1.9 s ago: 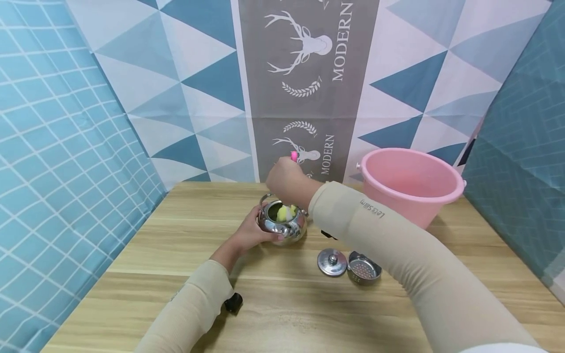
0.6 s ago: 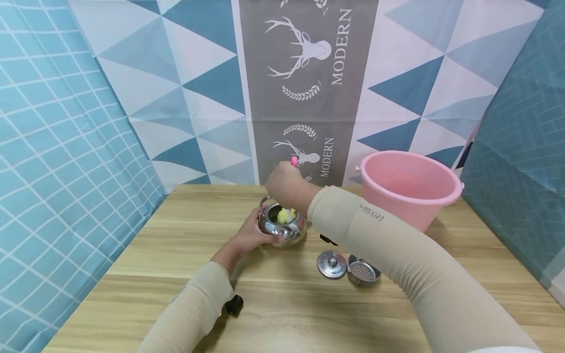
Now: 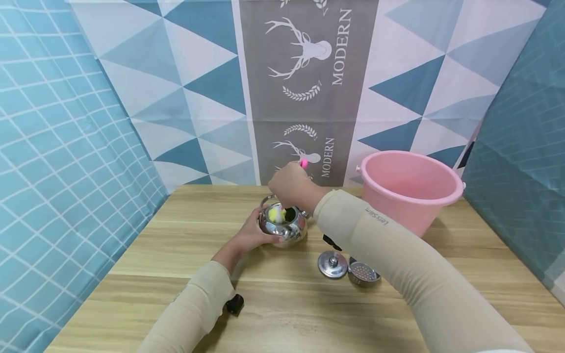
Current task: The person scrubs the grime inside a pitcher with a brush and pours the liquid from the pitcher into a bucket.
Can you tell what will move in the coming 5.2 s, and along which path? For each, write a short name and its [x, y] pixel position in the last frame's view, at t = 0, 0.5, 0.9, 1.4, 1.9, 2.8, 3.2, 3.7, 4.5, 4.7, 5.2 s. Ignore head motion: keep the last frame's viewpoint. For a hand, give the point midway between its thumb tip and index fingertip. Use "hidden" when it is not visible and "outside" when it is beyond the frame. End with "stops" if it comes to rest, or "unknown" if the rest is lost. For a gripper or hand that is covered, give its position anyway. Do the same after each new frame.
yellow sponge brush with pink handle: [287, 193] [289, 195] [293, 195] [290, 195] [290, 195] [299, 191] [304, 191] [309, 190] [320, 186] stops
right hand: [281, 201] [286, 194] [290, 199] [284, 202] [290, 199] [293, 200] [299, 197] [307, 195] [317, 194] [320, 192] [321, 191]

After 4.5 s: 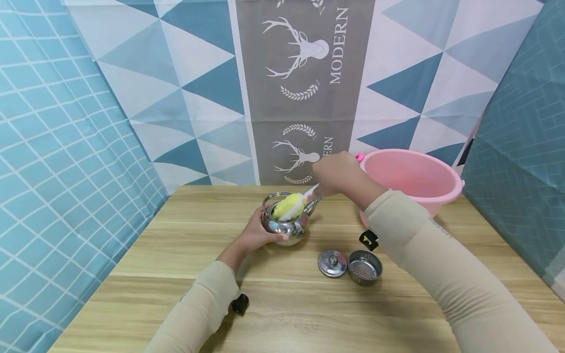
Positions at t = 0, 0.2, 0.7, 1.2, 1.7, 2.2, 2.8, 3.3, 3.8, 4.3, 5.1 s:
yellow sponge brush with pink handle: [318, 185] [319, 185] [321, 185] [324, 187] [327, 190] [323, 187] [320, 188] [322, 189] [336, 187] [342, 203] [368, 219]
right hand: [315, 193] [318, 191] [320, 191] [325, 191] [328, 194] [325, 192] [322, 194] [324, 194] [339, 192] [346, 211] [380, 235]

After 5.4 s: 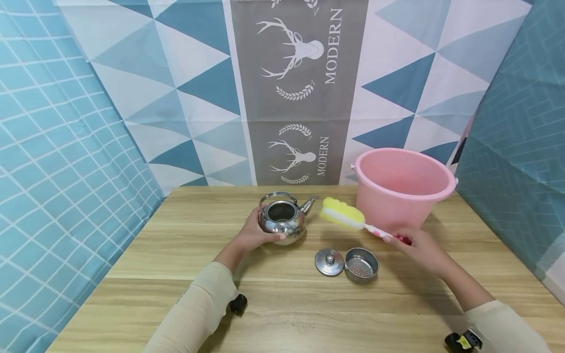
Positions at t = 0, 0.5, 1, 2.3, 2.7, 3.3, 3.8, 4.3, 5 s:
yellow sponge brush with pink handle: [378, 232] [388, 245] [390, 250] [390, 254] stops
right hand: [391, 246] [394, 255] [394, 260] [396, 267] [392, 258] [374, 250] [358, 235] [332, 224] [314, 204]

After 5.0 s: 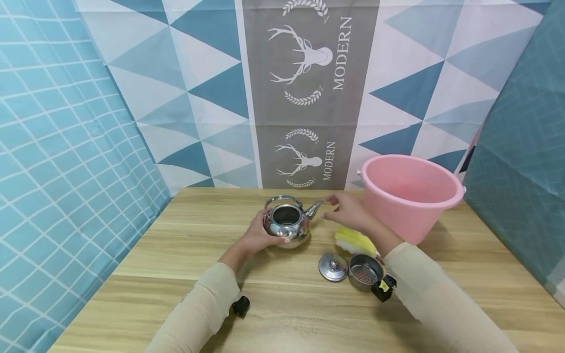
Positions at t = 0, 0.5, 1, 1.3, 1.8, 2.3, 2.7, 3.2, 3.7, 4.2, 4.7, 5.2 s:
stainless steel teapot pitcher: [287, 223] [287, 223] [287, 223] [287, 223] [287, 222] [288, 221] [288, 221] [288, 218] [288, 214] [287, 205] [292, 197] [299, 192]
left hand: [275, 224] [275, 224] [275, 224] [276, 223] [276, 222] [277, 221] [276, 221] [277, 219] [277, 213] [274, 203] [276, 195] [282, 190]
right hand: [320, 208] [317, 202] [306, 214] [303, 214] [310, 212] [306, 214] [306, 212] [304, 210] [303, 207] [301, 198] [309, 188] [320, 186]

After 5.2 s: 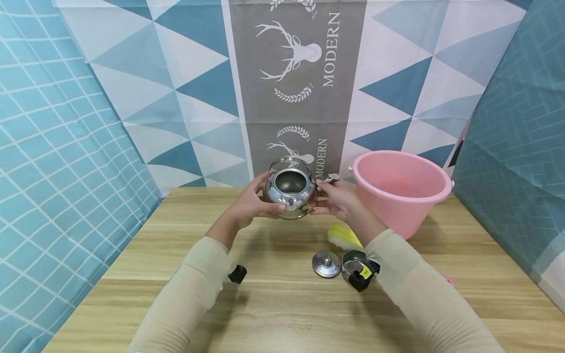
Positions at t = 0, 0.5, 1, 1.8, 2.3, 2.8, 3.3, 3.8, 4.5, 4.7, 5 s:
stainless steel teapot pitcher: [290, 190] [300, 183] [315, 167] [362, 152] [387, 147] [396, 148] [403, 150] stops
left hand: [273, 188] [282, 179] [296, 162] [341, 147] [367, 143] [373, 147] [377, 147] [374, 139] stops
right hand: [312, 183] [321, 176] [338, 160] [390, 144] [418, 140] [425, 140] [432, 141] stops

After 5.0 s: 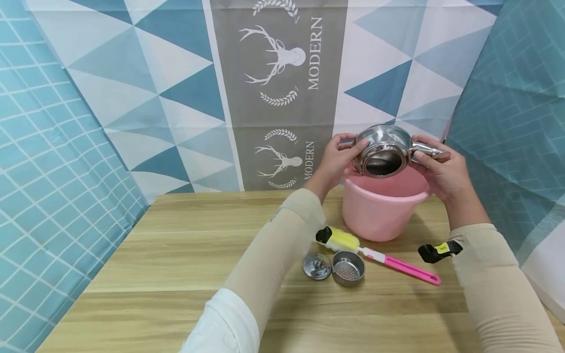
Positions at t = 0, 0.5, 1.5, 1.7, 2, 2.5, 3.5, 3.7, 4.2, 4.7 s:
left hand: [359, 138] [361, 136] [363, 139] [365, 139] [367, 138] [371, 140] [371, 142] [372, 142] stops

